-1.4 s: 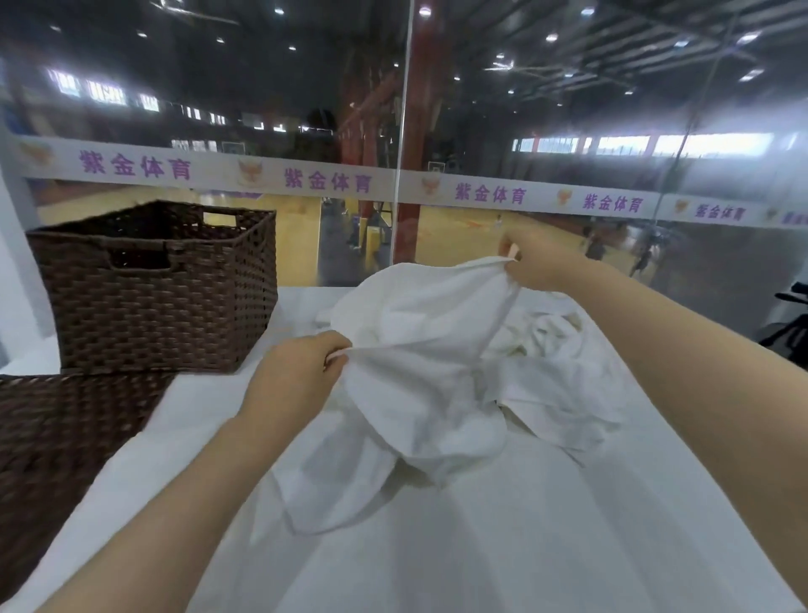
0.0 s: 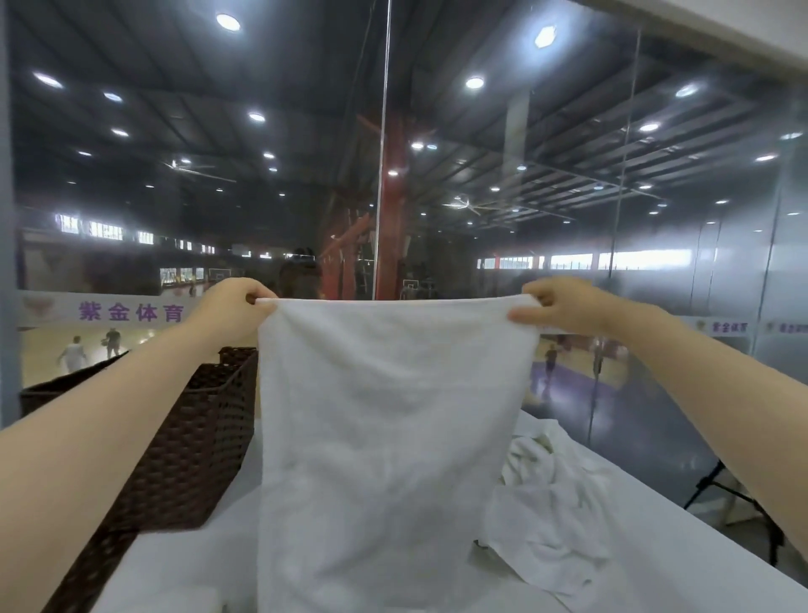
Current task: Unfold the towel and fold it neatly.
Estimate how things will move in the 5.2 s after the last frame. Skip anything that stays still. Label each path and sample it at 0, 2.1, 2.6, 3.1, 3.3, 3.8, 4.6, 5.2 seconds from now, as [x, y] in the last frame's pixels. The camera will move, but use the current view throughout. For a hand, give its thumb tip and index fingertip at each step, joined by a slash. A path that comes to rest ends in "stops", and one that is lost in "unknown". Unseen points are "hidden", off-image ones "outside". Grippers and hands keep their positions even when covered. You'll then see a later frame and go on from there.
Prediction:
large white towel: [385, 461] [364, 493] [365, 503] [367, 570] [368, 572] stops
left hand: [275, 301]/[279, 302] [232, 298]/[233, 309] [258, 380]/[261, 379] [236, 580]/[245, 589] outside [265, 534]/[251, 541] [268, 493]/[263, 510] [359, 539]/[361, 519]
right hand: [511, 313]/[536, 319] [494, 295]/[490, 297] [470, 378]/[466, 385] [491, 593]/[482, 597] [492, 612]/outside [487, 562]/[482, 558] [469, 517]/[466, 507] [371, 543]/[366, 517]

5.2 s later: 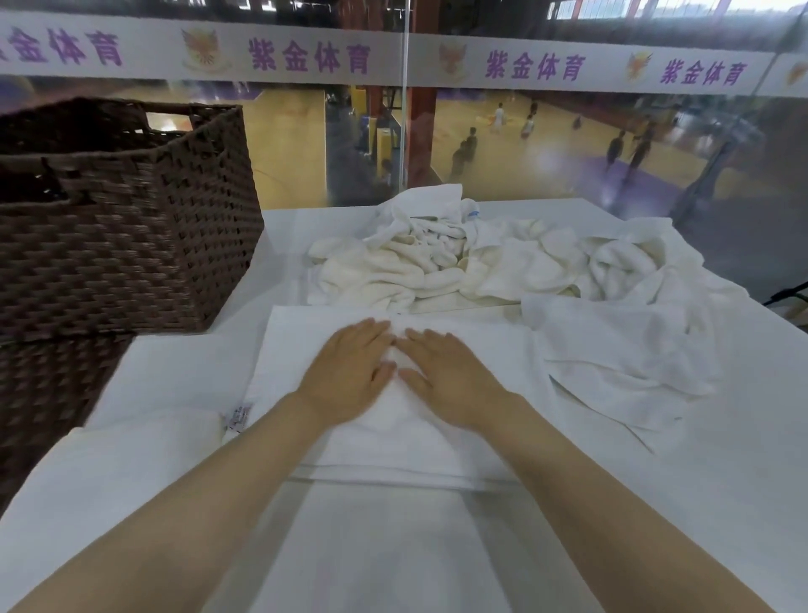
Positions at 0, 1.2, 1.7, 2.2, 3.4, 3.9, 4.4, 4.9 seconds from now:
large white towel: [398, 398] [447, 494] [441, 500] [418, 500] [382, 515] [319, 537] [305, 535] [346, 500]
left hand: [390, 361]/[393, 335] [361, 436]/[343, 389] [458, 583]/[459, 496] outside/[605, 564] [561, 603]/[552, 592] outside outside [280, 450]/[272, 423]
right hand: [404, 366]/[399, 334] [559, 451]/[554, 408] [594, 465]/[597, 439] [584, 457]/[600, 460] [471, 332]/[485, 328] [255, 386]/[252, 385] [208, 438]/[228, 436] [335, 387]/[330, 367]

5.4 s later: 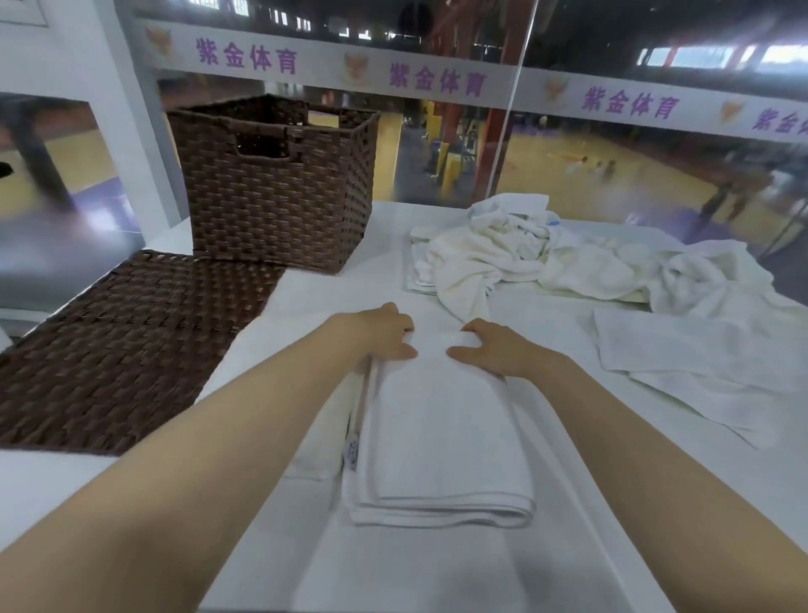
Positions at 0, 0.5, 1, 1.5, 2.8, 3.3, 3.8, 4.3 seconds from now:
large white towel: [438, 423] [438, 474] [461, 249] [437, 377] [481, 398] stops
small white towel: [694, 360] [694, 360] [694, 360] [694, 360] [711, 367] outside [807, 432] outside
left hand: [417, 351]/[408, 327] [414, 390]/[413, 364] [405, 251]/[422, 211] [399, 417]/[426, 399] [603, 436]/[596, 398] [635, 437]/[634, 410] [590, 314]/[602, 307] outside
right hand: [445, 348]/[460, 333] [490, 395]/[488, 390] [497, 266]/[507, 233] [464, 456]/[460, 412] [669, 377]/[671, 364] [695, 441]/[678, 436] outside outside

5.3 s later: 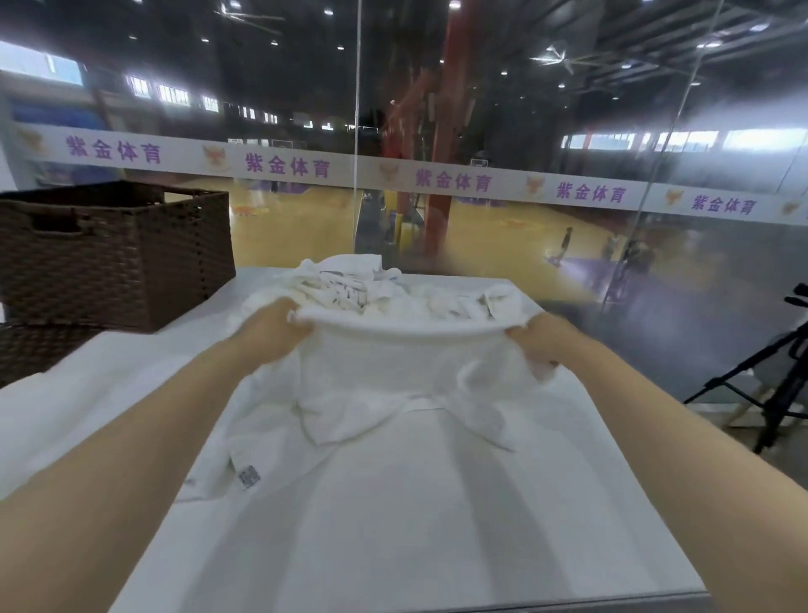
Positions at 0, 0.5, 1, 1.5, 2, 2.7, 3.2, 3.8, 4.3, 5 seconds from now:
small white towel: [398, 379] [364, 426] [351, 423] [349, 419] [339, 423] [339, 428] [330, 428] [352, 416] [381, 354] [418, 269]
left hand: [311, 321]/[311, 316] [343, 444]/[338, 453] [330, 446]/[324, 458] [333, 449]/[337, 453] [332, 455]/[331, 459] [341, 467]/[324, 462] [330, 469]/[328, 460] [329, 466]/[331, 458] [273, 266]/[275, 259] [300, 169]/[309, 163]
right hand: [509, 328]/[520, 340] [357, 445]/[356, 416] [364, 452]/[372, 452] [356, 457]/[356, 449] [343, 459]/[343, 458] [358, 476]/[333, 461] [371, 381]/[359, 365] [380, 334]/[387, 335] [487, 214]/[493, 217] [571, 213]/[570, 202]

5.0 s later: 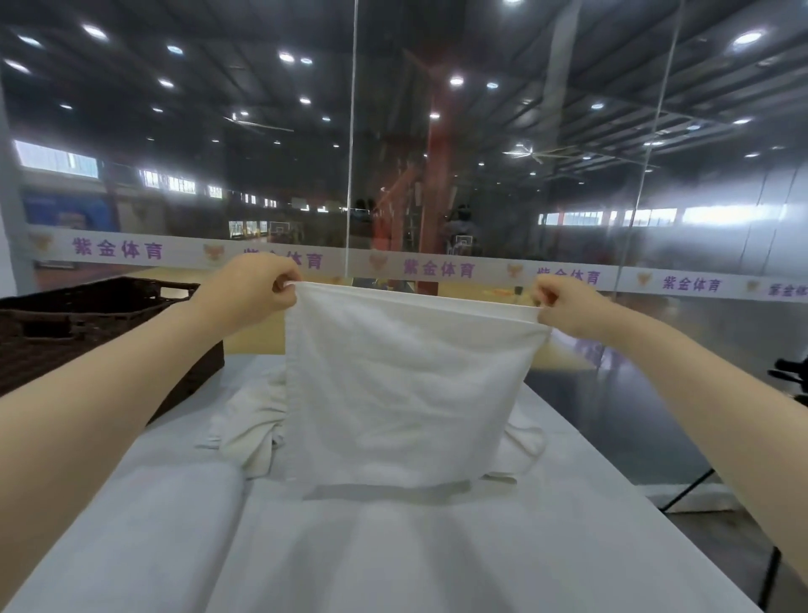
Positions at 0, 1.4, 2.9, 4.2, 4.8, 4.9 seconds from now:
small white towel: [404, 386] [375, 455] [378, 507] [381, 520] stops
left hand: [292, 287]/[300, 280] [243, 288]/[255, 279] [276, 494]/[271, 516] [328, 493]/[324, 466] [492, 572]/[495, 543] [511, 583]/[510, 557]
right hand: [547, 318]/[544, 311] [514, 344]/[500, 334] [483, 532]/[474, 528] [445, 503]/[448, 477] [488, 487]/[490, 491] [486, 490]/[490, 493]

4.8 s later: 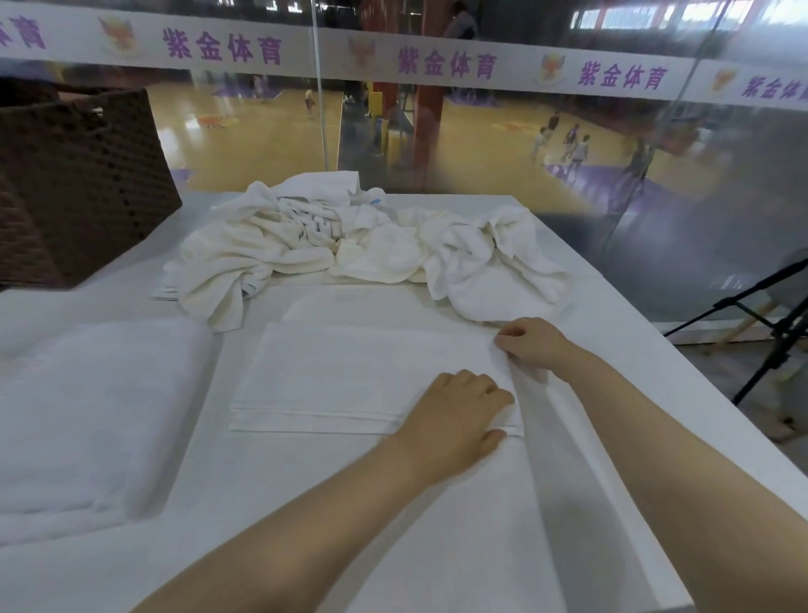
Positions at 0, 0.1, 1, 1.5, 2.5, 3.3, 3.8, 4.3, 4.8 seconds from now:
small white towel: [376, 379] [376, 378] [318, 371] [275, 380] [312, 392] [314, 410] [326, 412] [304, 427] [318, 419]
left hand: [501, 429]/[506, 400] [520, 438]/[521, 413] [392, 344]/[390, 331] [217, 401]/[213, 389] [235, 396]/[233, 371] [239, 368]/[230, 377] [306, 340]/[314, 313] [335, 352]/[346, 342] [336, 354]/[349, 353]
right hand: [497, 340]/[499, 343] [495, 342]/[499, 344] [407, 256]/[409, 247] [255, 294]/[254, 290] [285, 332]/[293, 326] [313, 341]/[321, 340] [365, 333]/[374, 353] [270, 430]/[259, 422] [275, 490]/[256, 462]

